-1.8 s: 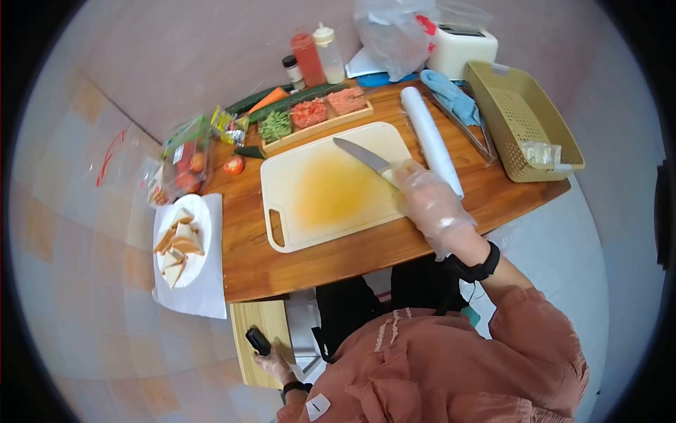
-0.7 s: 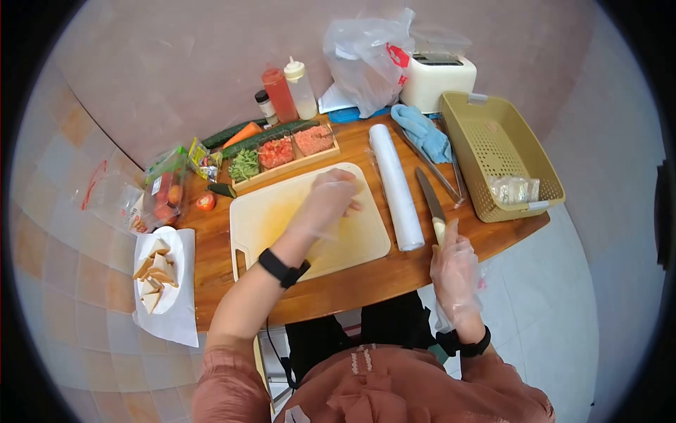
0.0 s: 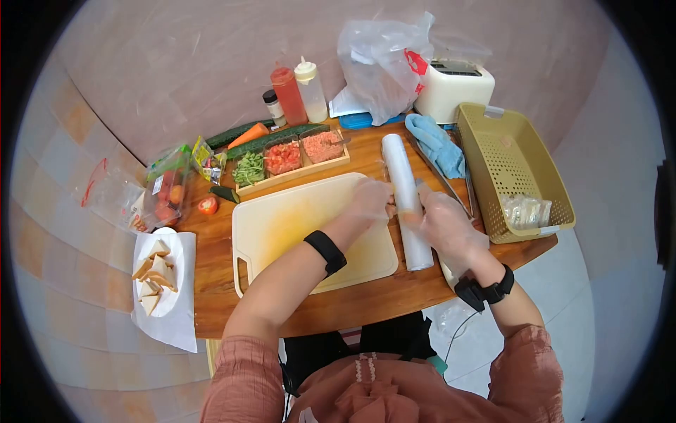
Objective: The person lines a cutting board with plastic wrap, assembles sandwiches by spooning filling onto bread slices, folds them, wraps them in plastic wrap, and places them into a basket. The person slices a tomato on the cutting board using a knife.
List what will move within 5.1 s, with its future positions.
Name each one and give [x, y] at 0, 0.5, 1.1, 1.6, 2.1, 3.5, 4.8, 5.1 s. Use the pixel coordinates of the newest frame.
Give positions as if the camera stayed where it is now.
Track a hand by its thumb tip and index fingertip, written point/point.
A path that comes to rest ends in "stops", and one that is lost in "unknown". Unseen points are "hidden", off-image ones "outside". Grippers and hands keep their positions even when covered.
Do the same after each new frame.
roll of plastic wrap: [407, 201] [405, 200] [376, 229] [352, 249] [350, 260] [322, 243] [337, 250] [337, 248]
left hand: [392, 190]/[388, 198] [385, 189]/[385, 189] [345, 206]/[352, 203] [319, 210]/[330, 202] [288, 217]/[295, 210] [238, 231]/[234, 226] [232, 225]/[233, 229] [228, 223]/[231, 228]
right hand: [409, 219]/[417, 195] [397, 216]/[413, 193] [378, 251]/[376, 222] [372, 251]/[350, 237] [362, 254]/[328, 249] [326, 233]/[314, 233] [339, 243]/[329, 239] [343, 241]/[330, 238]

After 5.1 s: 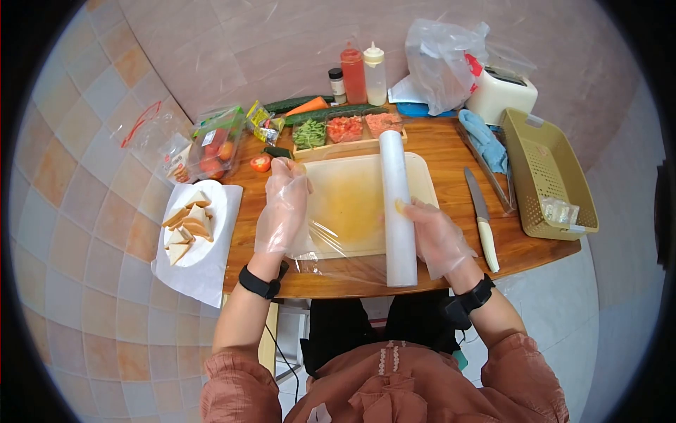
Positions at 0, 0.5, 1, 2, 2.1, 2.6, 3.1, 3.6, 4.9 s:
roll of plastic wrap: [398, 208] [403, 212] [405, 209] [366, 202] stops
left hand: [299, 168]/[297, 176] [295, 168]/[294, 178] [291, 174]/[288, 180] [256, 186]/[260, 194] [261, 192]/[263, 196] [271, 202]/[270, 202] [257, 184]/[259, 179] [276, 180]/[280, 175] [308, 197]/[292, 175]
right hand: [405, 203]/[389, 203] [405, 206]/[391, 204] [402, 197]/[392, 206] [354, 202]/[364, 190] [354, 202]/[367, 190] [356, 205]/[380, 182] [355, 205]/[382, 176] stops

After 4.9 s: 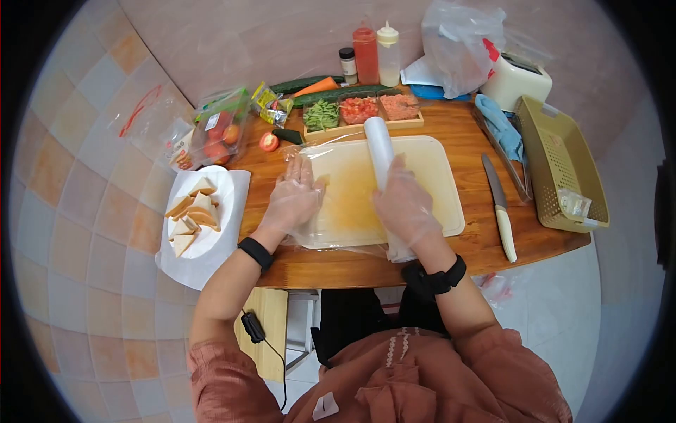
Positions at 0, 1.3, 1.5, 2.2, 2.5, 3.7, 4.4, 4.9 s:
roll of plastic wrap: [388, 187] [381, 189] [376, 191] [395, 186] [392, 189] [413, 184] [418, 187] [423, 184]
right hand: [377, 190]/[402, 158] [377, 177]/[399, 183] [364, 178]/[385, 177] [389, 173]/[405, 171] [381, 181]/[401, 172] [398, 187]/[396, 164] [403, 181]/[422, 164] [405, 180]/[427, 167]

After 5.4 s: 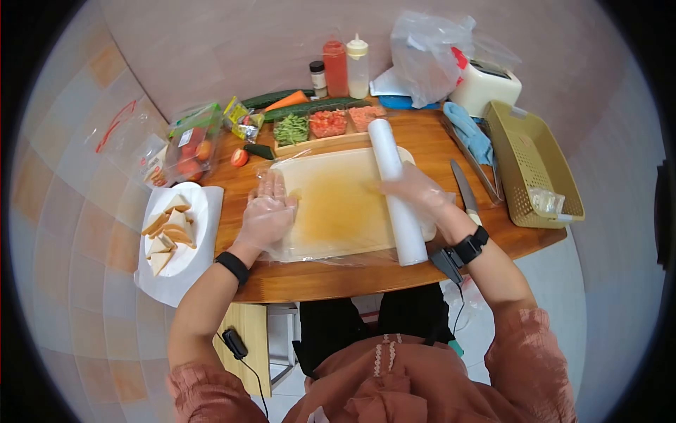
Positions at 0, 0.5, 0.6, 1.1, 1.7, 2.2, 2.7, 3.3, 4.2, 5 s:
roll of plastic wrap: [396, 191] [401, 191] [401, 190] [408, 190] [417, 185] [426, 184] [431, 189] [427, 191] [438, 192] [437, 188]
right hand: [374, 188]/[389, 178] [385, 180]/[382, 184] [386, 178]/[381, 182] [396, 173]/[391, 176] [412, 171]/[404, 176] [408, 179]/[425, 177] [413, 184]/[437, 174] [423, 179]/[436, 182] [422, 190]/[442, 169] [463, 219]/[476, 210]

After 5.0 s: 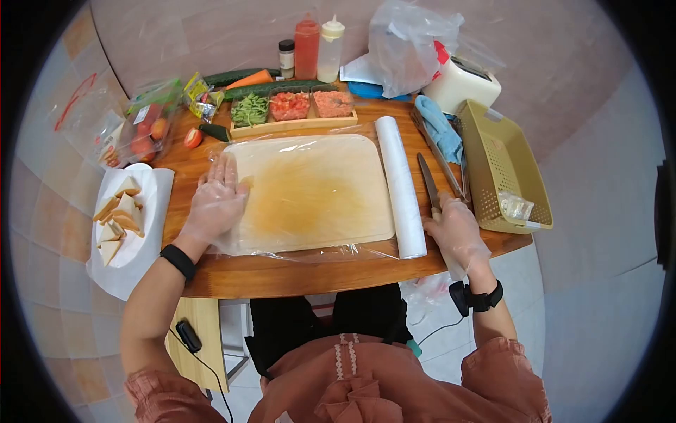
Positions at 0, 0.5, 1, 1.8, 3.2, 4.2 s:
kitchen knife with cream handle: [435, 202] [444, 202] [437, 199] [419, 209] [345, 196] [341, 199]
left hand: [241, 185]/[227, 157] [243, 187]/[230, 156] [239, 189]/[230, 157] [240, 185]/[230, 155] [238, 184]/[232, 156] [159, 163]/[165, 158]
right hand: [426, 218]/[441, 209] [443, 213]/[447, 217] [435, 213]/[444, 200] [430, 227]/[427, 199] [355, 205]/[349, 181] [355, 207]/[351, 209]

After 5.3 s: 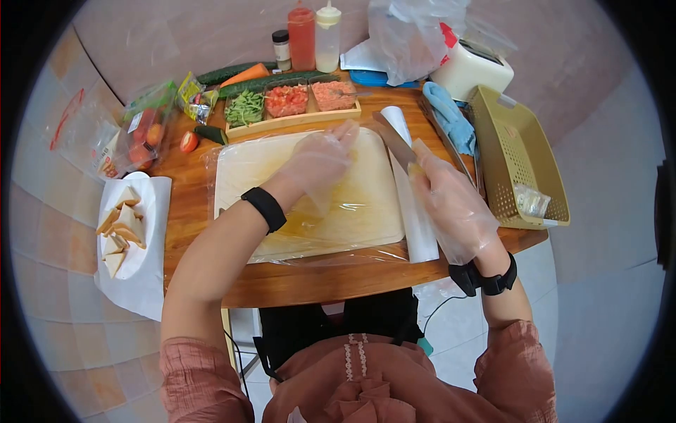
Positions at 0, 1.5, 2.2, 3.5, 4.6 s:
kitchen knife with cream handle: [407, 159] [386, 146] [384, 148] [386, 165] [392, 188]
right hand: [417, 171]/[420, 146] [399, 166]/[397, 145] [402, 174]/[402, 168] [401, 187]/[402, 170] [415, 227]/[407, 192]

